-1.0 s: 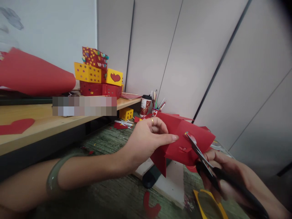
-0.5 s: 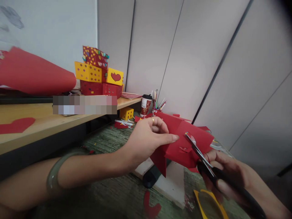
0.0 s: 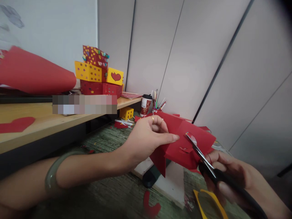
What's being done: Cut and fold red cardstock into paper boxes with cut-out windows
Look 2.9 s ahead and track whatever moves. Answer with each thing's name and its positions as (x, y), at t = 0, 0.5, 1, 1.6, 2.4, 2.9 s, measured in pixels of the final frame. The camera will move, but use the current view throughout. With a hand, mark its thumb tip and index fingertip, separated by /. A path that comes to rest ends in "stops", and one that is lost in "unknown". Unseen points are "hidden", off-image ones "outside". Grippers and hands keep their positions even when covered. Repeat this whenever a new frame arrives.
black-handled scissors: (218, 175) (217, 174) (217, 176) (214, 174) (213, 173) (211, 174)
left hand: (181, 137)/(166, 133) (181, 136)/(166, 134) (183, 141)/(166, 135) (181, 139)/(166, 135) (182, 143)/(165, 138) (183, 144)/(165, 139)
right hand: (208, 182)/(205, 169) (205, 184)/(206, 171) (208, 182)/(204, 172) (203, 183)/(201, 168) (200, 183)/(195, 170) (197, 182)/(195, 171)

